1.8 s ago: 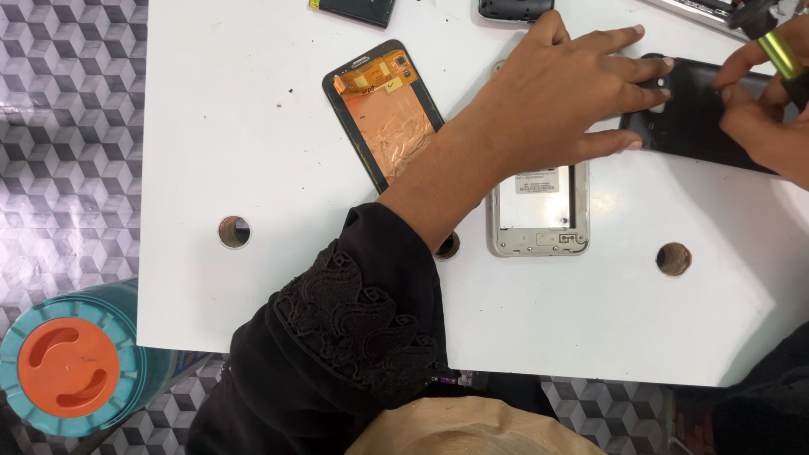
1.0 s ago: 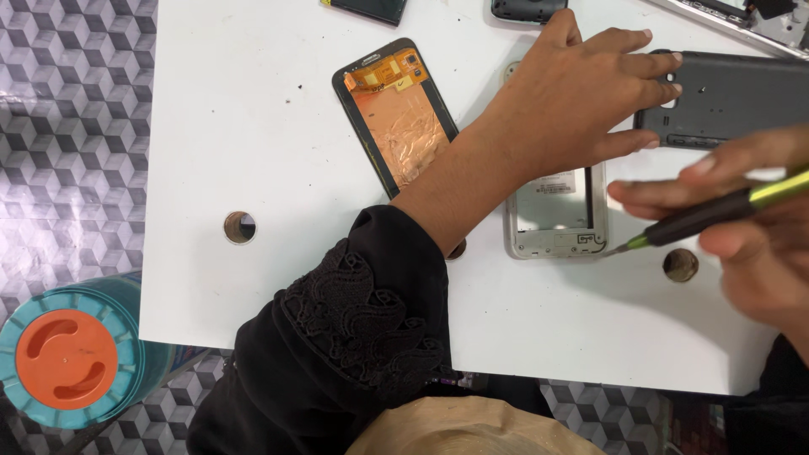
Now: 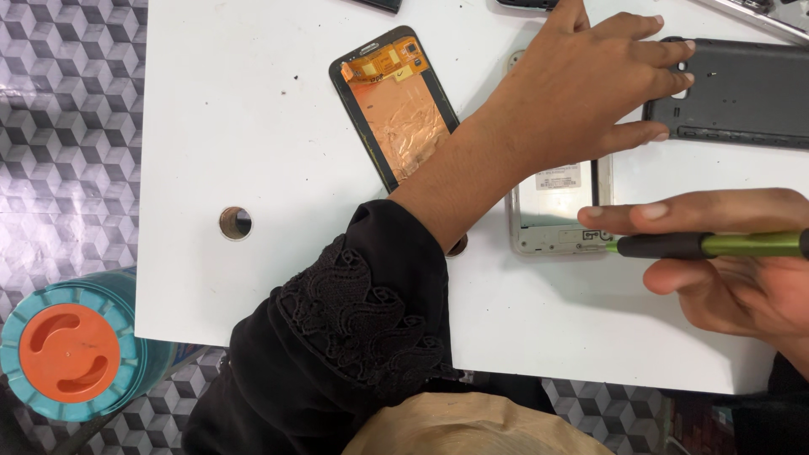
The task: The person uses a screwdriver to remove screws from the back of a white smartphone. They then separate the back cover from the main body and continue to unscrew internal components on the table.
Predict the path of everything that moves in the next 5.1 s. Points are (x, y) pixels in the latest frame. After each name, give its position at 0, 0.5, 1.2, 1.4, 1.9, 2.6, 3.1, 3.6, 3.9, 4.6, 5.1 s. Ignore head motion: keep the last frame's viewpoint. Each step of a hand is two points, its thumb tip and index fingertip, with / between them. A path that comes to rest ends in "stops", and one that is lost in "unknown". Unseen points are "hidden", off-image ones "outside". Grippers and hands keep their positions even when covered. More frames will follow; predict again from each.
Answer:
green and black screwdriver: (708, 245) (711, 262) (708, 257) (695, 279) (731, 289) (565, 262) (561, 252) (571, 253) (573, 258) (571, 265) (577, 263)
right hand: (653, 275)/(634, 219) (694, 269)/(697, 250) (659, 282)/(649, 246) (636, 296)/(622, 257) (665, 296)/(660, 271) (597, 269)/(549, 224) (592, 272)/(540, 216) (591, 279)/(544, 215) (592, 279)/(544, 215) (589, 279)/(553, 230) (588, 281)/(563, 223)

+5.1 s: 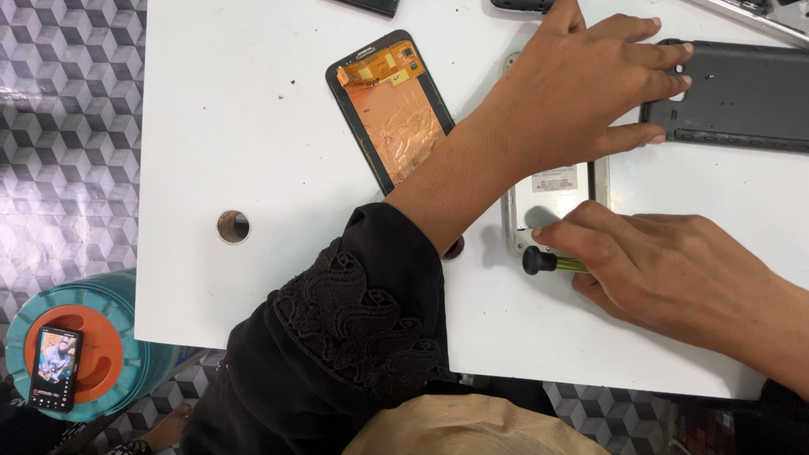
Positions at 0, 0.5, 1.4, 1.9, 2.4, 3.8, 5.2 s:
green and black screwdriver: (571, 264) (577, 267) (600, 287) (780, 128) (778, 144) (652, 269) (653, 277)
right hand: (582, 282)/(557, 224) (584, 278)/(567, 219) (596, 291)/(595, 253) (647, 157)/(656, 126) (636, 241)/(622, 206) (642, 298)/(636, 247) (633, 320)/(656, 259)

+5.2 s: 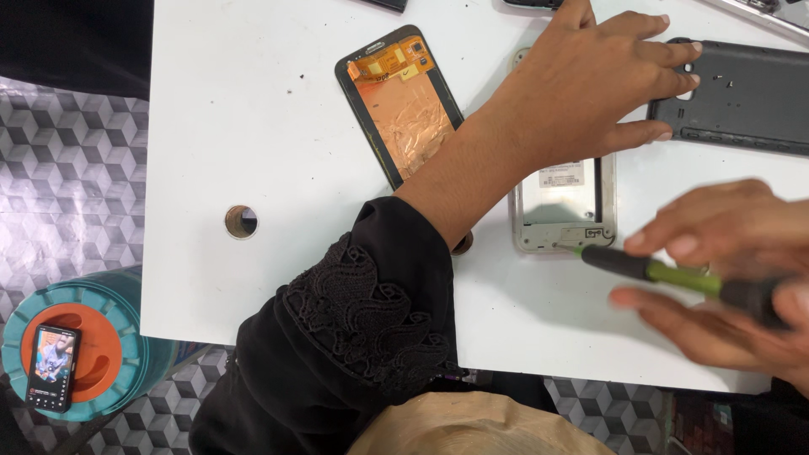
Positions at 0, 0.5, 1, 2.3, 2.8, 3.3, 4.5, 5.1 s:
green and black screwdriver: (664, 272) (669, 272) (680, 271) (673, 269) (751, 287) (602, 273) (563, 276) (589, 272)
right hand: (642, 315)/(667, 254) (660, 288)/(666, 238) (656, 275)/(680, 254) (635, 283)/(661, 263) (649, 276)/(642, 248) (575, 273)/(558, 212) (567, 273)/(505, 213) (572, 269)/(542, 198)

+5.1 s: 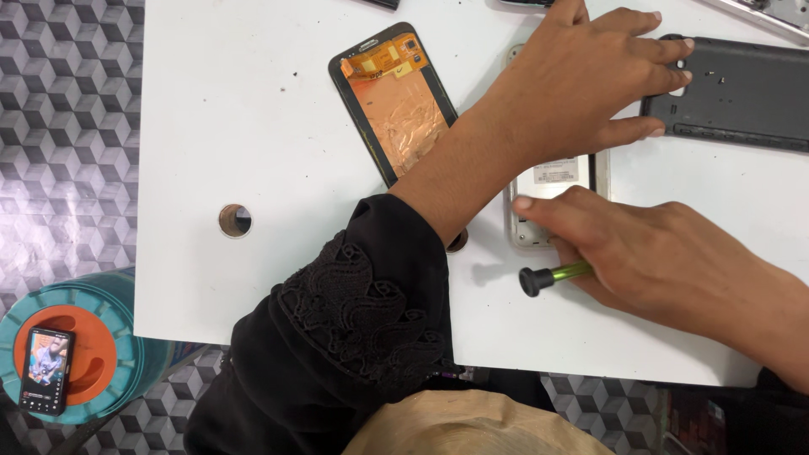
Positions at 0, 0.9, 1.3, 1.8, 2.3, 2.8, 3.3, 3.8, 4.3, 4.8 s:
green and black screwdriver: (582, 269) (552, 274) (553, 271) (559, 270) (561, 268) (563, 272) (573, 285) (561, 285) (563, 271) (561, 268)
right hand: (565, 266)/(535, 195) (550, 279)/(518, 194) (549, 275)/(534, 205) (551, 281)/(546, 203) (552, 275)/(553, 197) (553, 283)/(545, 204) (578, 280)/(527, 219) (577, 266)/(514, 218) (553, 288)/(517, 212) (549, 284)/(534, 215)

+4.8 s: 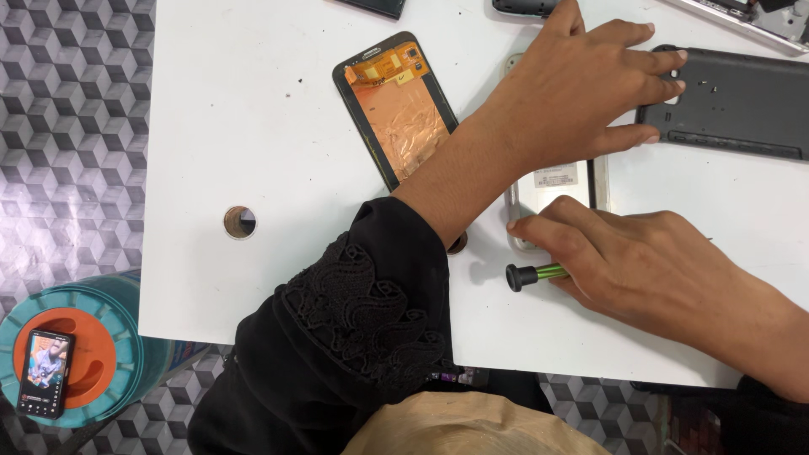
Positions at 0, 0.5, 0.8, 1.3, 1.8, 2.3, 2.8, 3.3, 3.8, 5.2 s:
green and black screwdriver: (559, 270) (607, 234) (577, 257) (564, 260) (563, 255) (565, 260) (574, 258) (590, 268) (575, 259) outside
right hand: (547, 286)/(532, 218) (591, 248)/(584, 219) (576, 275)/(577, 237) (559, 268)/(575, 240) (557, 266)/(575, 235) (566, 266)/(580, 239) (566, 270)/(576, 239) (584, 284)/(576, 247) (571, 269)/(579, 236) (768, 59)/(771, 49)

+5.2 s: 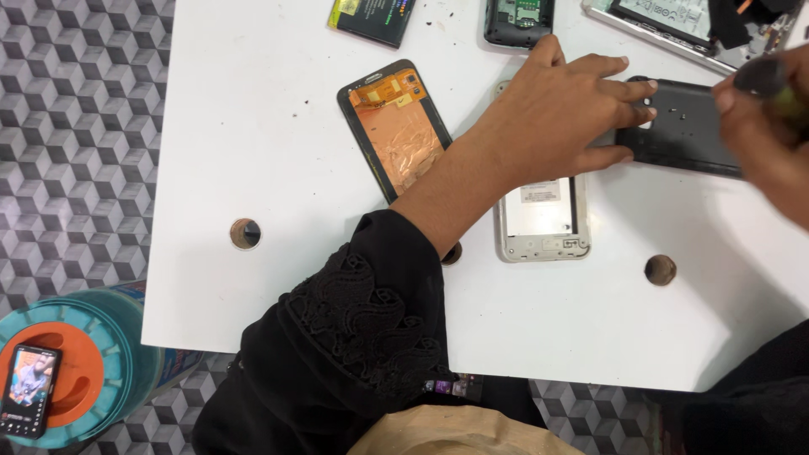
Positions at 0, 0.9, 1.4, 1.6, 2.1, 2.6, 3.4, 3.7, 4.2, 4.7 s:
green and black screwdriver: (786, 104) (694, 264) (614, 267) (618, 267) (617, 273) (620, 277) (572, 266) (566, 266) (577, 262) (576, 256)
right hand: (720, 90)/(723, 81) (648, 293)/(655, 251) (691, 262)/(585, 271) (691, 263)/(583, 270) (685, 286)/(582, 268) (666, 279)/(580, 271) (580, 304)/(593, 257) (571, 304)/(624, 277) (577, 280)/(640, 250) (577, 274)/(642, 238)

